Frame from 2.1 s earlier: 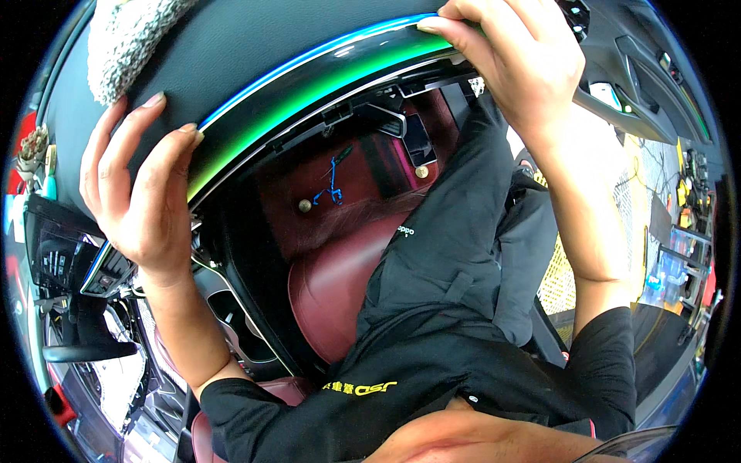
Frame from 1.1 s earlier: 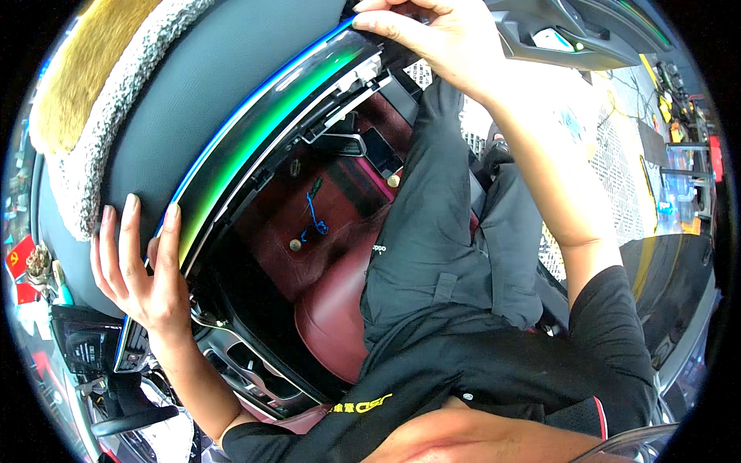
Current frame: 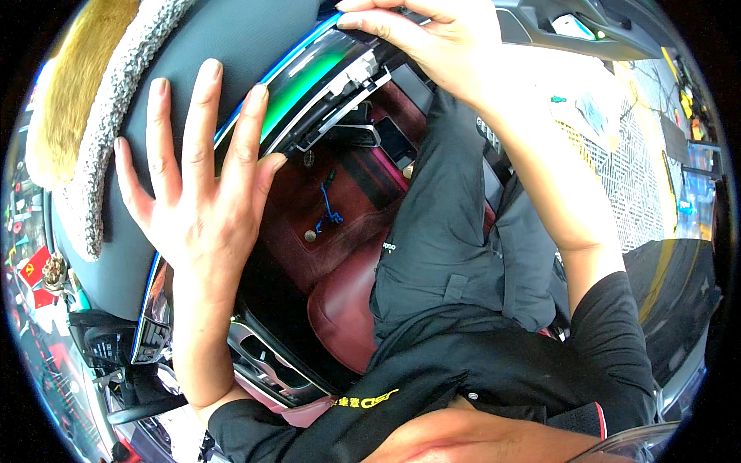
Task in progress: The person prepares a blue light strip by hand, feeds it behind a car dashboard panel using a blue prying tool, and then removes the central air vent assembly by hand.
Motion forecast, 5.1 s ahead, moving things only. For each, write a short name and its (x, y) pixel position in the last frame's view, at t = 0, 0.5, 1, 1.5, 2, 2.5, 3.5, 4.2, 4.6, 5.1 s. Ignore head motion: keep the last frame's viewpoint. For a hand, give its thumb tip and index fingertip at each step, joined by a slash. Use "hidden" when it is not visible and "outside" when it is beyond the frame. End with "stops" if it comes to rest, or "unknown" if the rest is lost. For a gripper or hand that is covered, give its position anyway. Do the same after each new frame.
left hand: (264, 156)/(259, 88) (283, 142)/(285, 67) (309, 122)/(296, 50) (344, 103)/(314, 39) (370, 83)/(343, 18) (323, 138)/(291, 94) (158, 340)/(139, 332) (145, 347)/(131, 346) (141, 354)/(131, 354) (140, 357)/(130, 352)
right hand: (352, 19)/(353, 2) (350, 18)/(352, 3) (384, 22)/outside (462, 145)/(465, 133) (483, 182)/(484, 174) (484, 178)/(484, 170) (489, 175)/(488, 161) (492, 169)/(494, 158) (492, 170)/(494, 158) (496, 161)/(482, 157)

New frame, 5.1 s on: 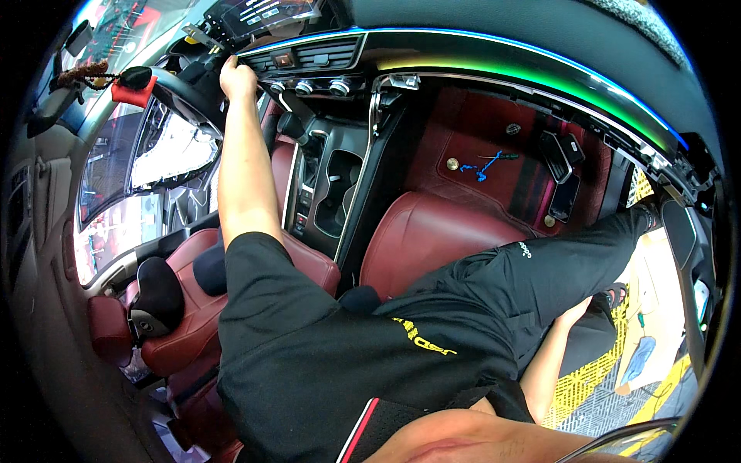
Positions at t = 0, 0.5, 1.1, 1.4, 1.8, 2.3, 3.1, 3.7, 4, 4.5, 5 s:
left hand: (238, 66)/(235, 55) (239, 64)/(237, 60) (280, 54)/(276, 51) (326, 48)/(320, 54) (366, 49)/(354, 37) (329, 52)/(331, 32) (624, 115)/(646, 107) (570, 76)/(588, 66) (456, 49)/(469, 31) (353, 51)/(354, 31) (273, 59)/(265, 47)
right hand: (590, 288)/(585, 275) (585, 292)/(587, 283) (576, 286)/(584, 282) (577, 288)/(584, 283) (580, 293)/(585, 287) (581, 294)/(584, 289) (571, 293)/(574, 290) (573, 299)/(577, 293) (573, 301)/(578, 298) (581, 298)/(579, 290) (581, 284)/(581, 279)

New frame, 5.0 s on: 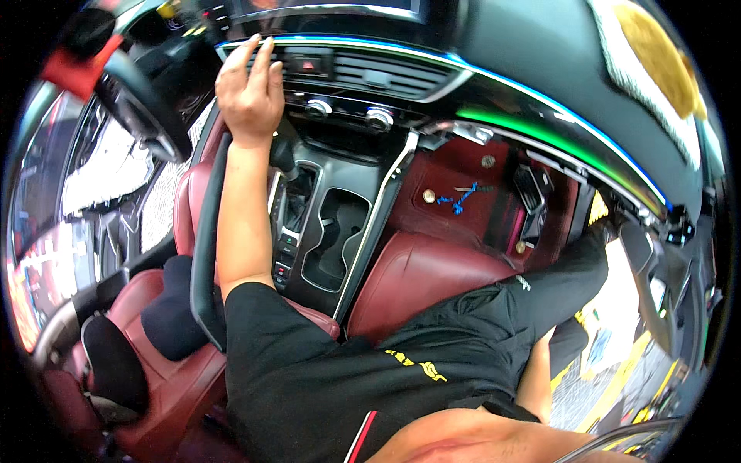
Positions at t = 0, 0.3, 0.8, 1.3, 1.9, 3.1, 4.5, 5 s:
thin blue protective film strip: (533, 93) (533, 93) (533, 93) (533, 93) (533, 93) (621, 139) (623, 150) (625, 152)
left hand: (277, 59)/(269, 40) (227, 63)/(213, 52) (229, 56)/(222, 44) (229, 51)/(228, 45) (195, 64)/(188, 52) (667, 200)/(671, 200) stops
right hand: (550, 298)/(547, 293) (551, 292)/(548, 288) (549, 294)/(546, 290) (544, 303)/(542, 297) (548, 306)/(553, 301) (664, 232)/(666, 220) (671, 208)/(671, 192) (671, 211)/(670, 194)

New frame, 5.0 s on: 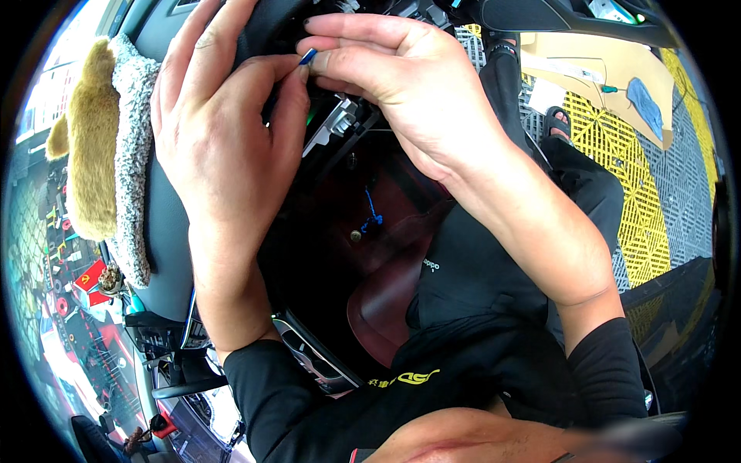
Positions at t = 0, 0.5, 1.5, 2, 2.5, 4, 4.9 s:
thin blue protective film strip: (307, 57) (307, 57) (312, 54) (295, 78) (297, 78) (287, 172) (220, 337)
left hand: (277, 77)/(285, 58) (271, 78)/(283, 55) (254, 76)/(276, 41) (132, 87)/(140, 37) (142, 72)/(152, 26) (218, 192)/(207, 169) (292, 420)/(299, 422)
right hand: (317, 53)/(309, 27) (316, 53)/(307, 28) (324, 55)/(315, 19) (325, 42)/(303, 15) (323, 59)/(314, 34) (311, 244)/(313, 233) (367, 286)/(361, 281)

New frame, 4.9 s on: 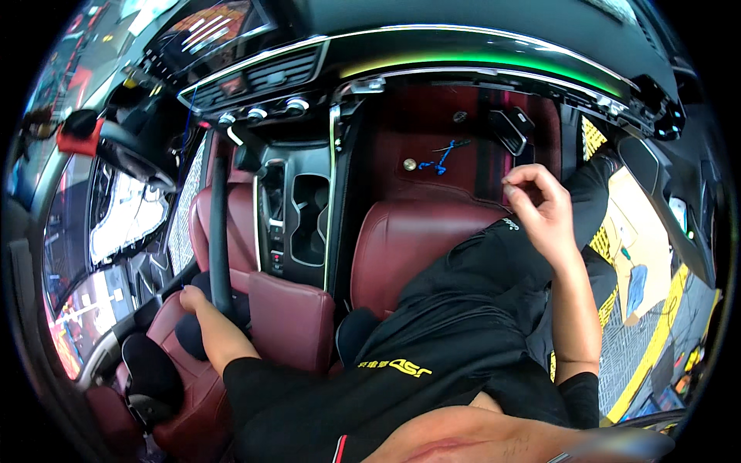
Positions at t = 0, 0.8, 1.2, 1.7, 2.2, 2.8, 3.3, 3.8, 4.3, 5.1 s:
thin blue protective film strip: (188, 145) (342, 182) (518, 208) hidden hidden hidden hidden hidden hidden hidden
left hand: (185, 283)/(188, 291) (389, 208)/(404, 203) (470, 202)/(473, 192) (198, 107)/(190, 100) (188, 102)/(182, 95) (168, 111)/(163, 100) (165, 111)/(163, 104) (291, 87)/(283, 62) (664, 326)/(691, 341) (670, 302)/(691, 297)
right hand: (511, 188)/(511, 181) (515, 254)/(526, 214) (647, 298)/(645, 289) (618, 309)/(618, 304) (609, 293)/(611, 290) (605, 303)/(605, 301) (605, 304)/(609, 296) (603, 287)/(610, 283) stops

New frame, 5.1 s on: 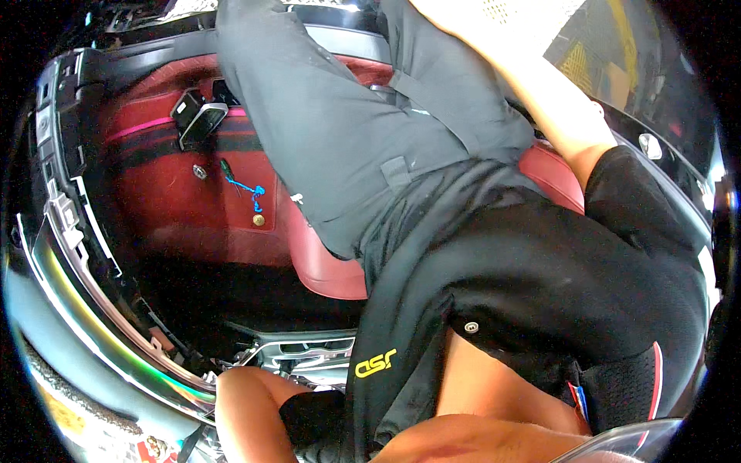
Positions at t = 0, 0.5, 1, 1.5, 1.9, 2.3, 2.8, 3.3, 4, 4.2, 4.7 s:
black air vent assembly with silver trim: (199, 118) (199, 118) (199, 118) (199, 118) (199, 118) (204, 126) (204, 143) (122, 55) (59, 79) (57, 95) (60, 78)
left hand: outside (199, 153)/(191, 155) (198, 143)/(185, 146) (221, 153)/(207, 150) (220, 154)/(204, 164) (203, 150)/(197, 150) (219, 208)/(200, 189) (121, 321)/(88, 327) (58, 267)/(32, 256) unknown

